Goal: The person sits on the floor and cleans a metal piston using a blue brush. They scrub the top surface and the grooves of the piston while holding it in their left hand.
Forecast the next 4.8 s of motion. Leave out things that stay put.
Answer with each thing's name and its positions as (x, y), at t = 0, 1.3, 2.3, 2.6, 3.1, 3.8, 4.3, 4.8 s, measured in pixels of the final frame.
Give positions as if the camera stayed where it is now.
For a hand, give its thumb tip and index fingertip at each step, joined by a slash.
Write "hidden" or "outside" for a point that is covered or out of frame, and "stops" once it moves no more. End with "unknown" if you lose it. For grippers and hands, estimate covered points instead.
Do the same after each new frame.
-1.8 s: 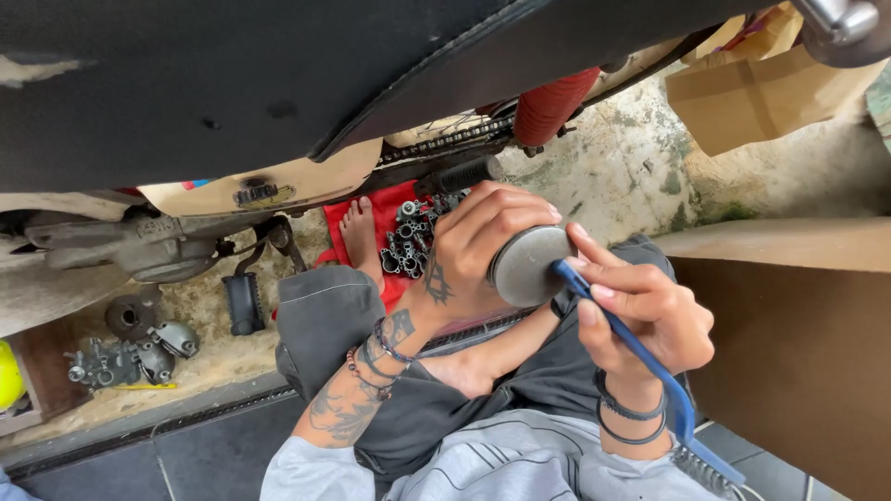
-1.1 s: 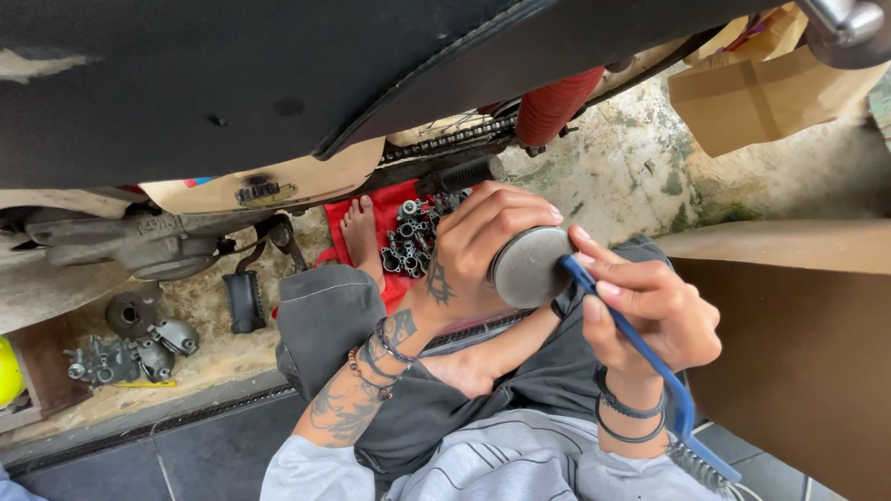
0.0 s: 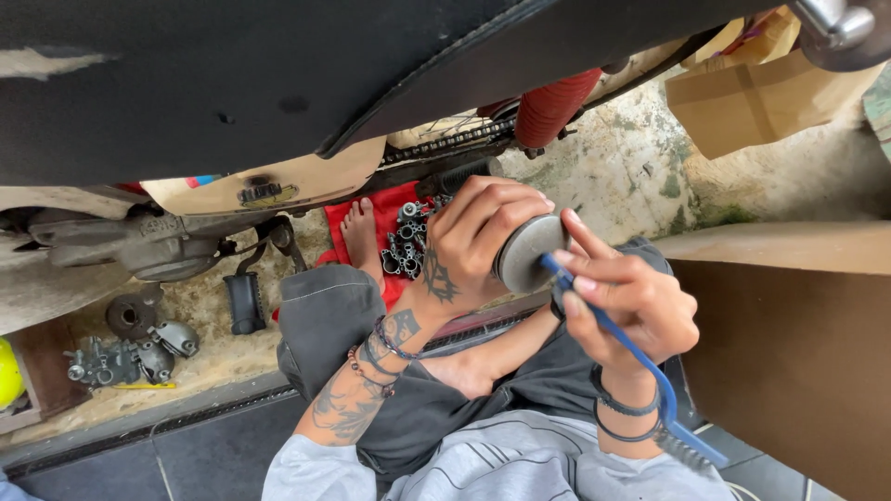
blue cleaning brush: (638, 354) (636, 351) (637, 345) (641, 345) (651, 339) (632, 354) (631, 353) (613, 358)
left hand: (566, 241)/(554, 205) (558, 254)/(550, 203) (571, 245)/(547, 200) (571, 247)/(550, 199) (568, 243)/(548, 206) (563, 245)/(543, 201) (555, 221)/(548, 196) (553, 223)/(545, 192)
right hand: (560, 300)/(564, 290) (552, 302)/(555, 294) (562, 291)/(566, 280) (565, 292)/(572, 284) (585, 287)/(590, 280) (566, 302)/(576, 300) (555, 298)/(562, 293) (545, 293)/(555, 289)

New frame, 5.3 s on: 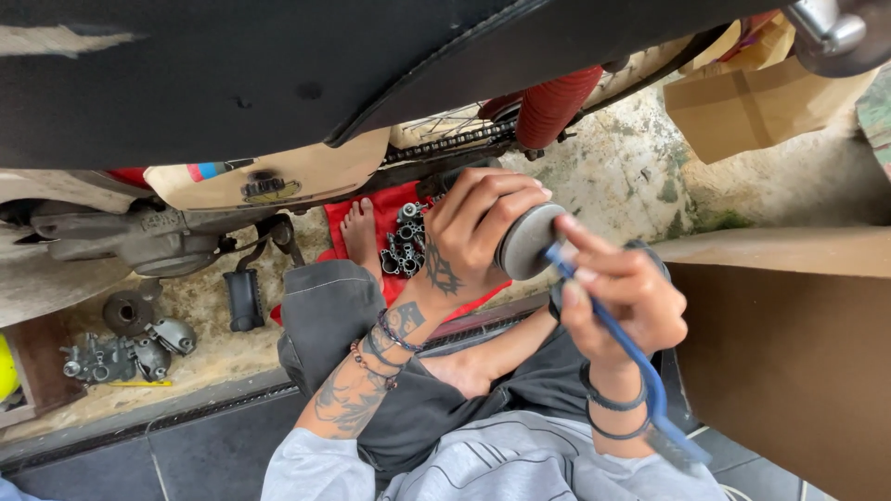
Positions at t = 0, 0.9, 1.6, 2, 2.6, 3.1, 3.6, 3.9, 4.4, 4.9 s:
gray metal piston: (523, 239) (525, 241) (520, 241) (519, 250) (525, 237) (543, 247) (544, 245) (543, 239) stops
blue cleaning brush: (629, 348) (633, 334) (628, 344) (696, 343) (641, 305) (594, 286) (588, 279) (582, 280) (591, 263) (592, 262)
left hand: (558, 223)/(547, 190) (547, 215)/(550, 198) (550, 219)/(548, 194) (553, 231)/(542, 201) (556, 219)/(546, 188) (578, 241)/(581, 209) (576, 234)/(576, 206) (577, 226)/(577, 202) stops
right hand: (561, 283)/(569, 279) (579, 263)/(585, 255) (560, 273)/(572, 273) (642, 280)/(622, 275) (642, 313)/(606, 281) (597, 312)/(602, 269) (597, 300)/(594, 260) (594, 302)/(590, 266) (601, 282)/(595, 243) (601, 283)/(599, 244)

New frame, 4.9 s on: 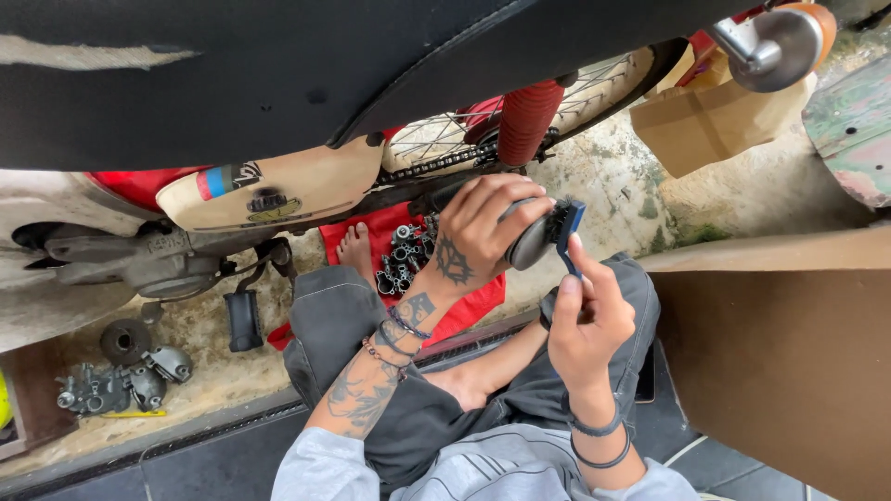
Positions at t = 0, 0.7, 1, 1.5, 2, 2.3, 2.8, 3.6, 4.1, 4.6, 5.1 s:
gray metal piston: (521, 237) (521, 220) (525, 227) (524, 222) (513, 218) (520, 227) (528, 239) (533, 240) (532, 252) (545, 249) (545, 256)
blue cleaning brush: (568, 260) (541, 292) (548, 289) (537, 300) (555, 282) (606, 265) (609, 251) (615, 245) (585, 297) (585, 300) (596, 303)
left hand: (549, 225)/(551, 199) (546, 215)/(549, 182) (549, 214)/(548, 192) (543, 210)/(549, 183) (535, 201)/(534, 175) (544, 207)/(544, 187) (555, 228)/(560, 202) (566, 257)/(560, 200) (569, 282)/(558, 210) (580, 268)/(577, 237) (457, 173)/(512, 165)
right hand: (578, 279)/(573, 243) (547, 309)/(538, 278) (556, 304)/(552, 269) (543, 312)/(538, 282) (566, 298)/(558, 266) (601, 274)/(600, 255) (537, 284)/(576, 255) (641, 254)/(598, 228) (518, 297)/(550, 233) (546, 288)/(557, 241) (565, 282)/(556, 239)

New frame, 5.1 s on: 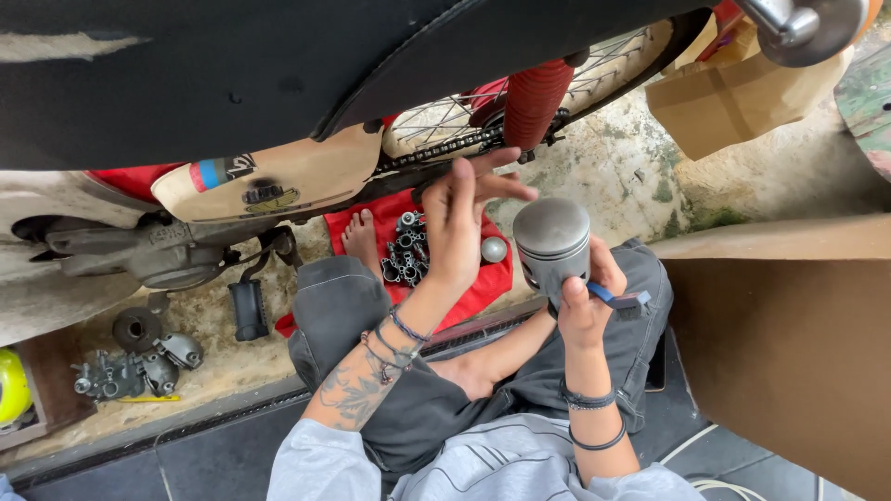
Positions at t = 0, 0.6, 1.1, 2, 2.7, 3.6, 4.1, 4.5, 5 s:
gray metal piston: (553, 246) (540, 220) (501, 196) (530, 232) (520, 233) (525, 231) (528, 240) (527, 235) (517, 221)
blue cleaning brush: (606, 295) (596, 290) (538, 300) (575, 293) (556, 283) (558, 276) (575, 251) (565, 256) (551, 274)
left hand: (458, 160)/(517, 151) (566, 248)/(567, 182) (452, 154)/(543, 169) (511, 247)/(561, 195) (506, 224)/(545, 200) (517, 226)/(541, 197) (536, 240)/(549, 207) (530, 232)/(545, 203) (516, 208)/(529, 180)
right hand: (574, 274)/(565, 227) (542, 266)/(574, 204) (497, 330)/(521, 271) (588, 294)/(603, 257) (566, 283)/(569, 253) (569, 268)/(572, 237) (591, 246)/(597, 208) (576, 252)/(578, 219) (554, 266)/(553, 233)

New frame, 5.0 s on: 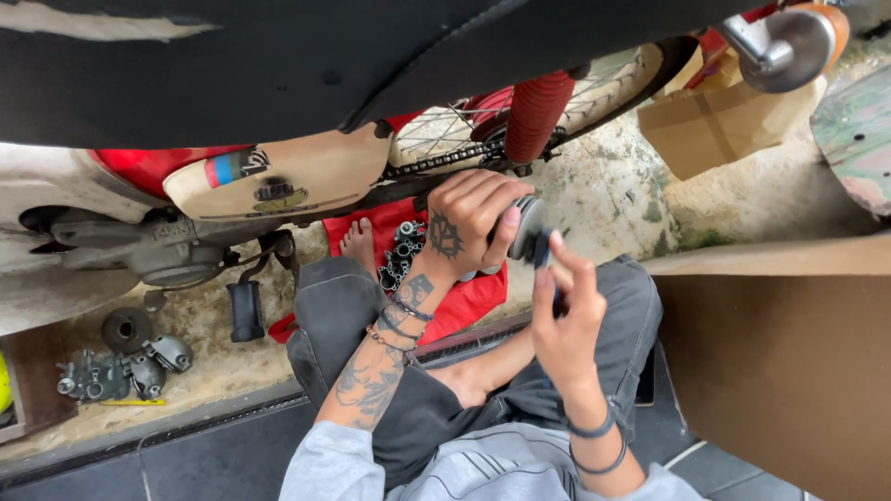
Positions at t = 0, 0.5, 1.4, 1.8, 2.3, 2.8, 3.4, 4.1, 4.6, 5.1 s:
gray metal piston: (518, 227) (518, 223) (520, 221) (524, 225) (519, 220) (532, 232) (533, 247) (530, 249) (530, 244) (534, 241)
blue cleaning brush: (548, 278) (543, 290) (547, 295) (546, 294) (543, 284) (590, 250) (599, 251) (610, 237) (606, 246) (597, 244)
left hand: (518, 213)/(530, 189) (520, 212)/(529, 191) (519, 205)/(532, 188) (525, 210)/(533, 193) (517, 202)/(529, 187) (531, 221)/(547, 200) (536, 244)/(553, 222) (532, 243)/(549, 222) (525, 234)/(548, 214) (529, 231)/(551, 213)
right hand: (552, 271)/(551, 239) (546, 281)/(543, 255) (548, 282)/(545, 254) (549, 284)/(547, 256) (546, 282)/(544, 252) (549, 266)/(569, 245) (532, 287)/(567, 260) (563, 259)/(588, 239) (557, 258)/(583, 244) (550, 261)/(580, 245)

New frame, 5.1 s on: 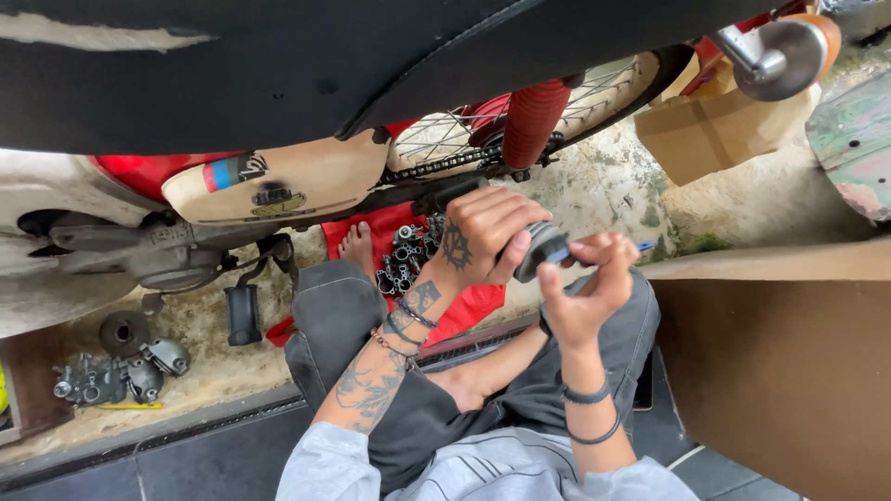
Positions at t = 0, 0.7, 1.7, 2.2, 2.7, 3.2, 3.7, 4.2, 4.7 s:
blue cleaning brush: (593, 252) (582, 272) (591, 266) (595, 267) (591, 268) (599, 263) (597, 266) (606, 258) (609, 249)
right hand: (546, 268)/(576, 252) (520, 295)/(552, 281) (535, 282)/(565, 275) (533, 283)/(564, 276) (532, 285)/(562, 277) (538, 277)/(571, 272) (534, 279)/(565, 274) (540, 270)/(575, 266) (545, 247)/(580, 246)

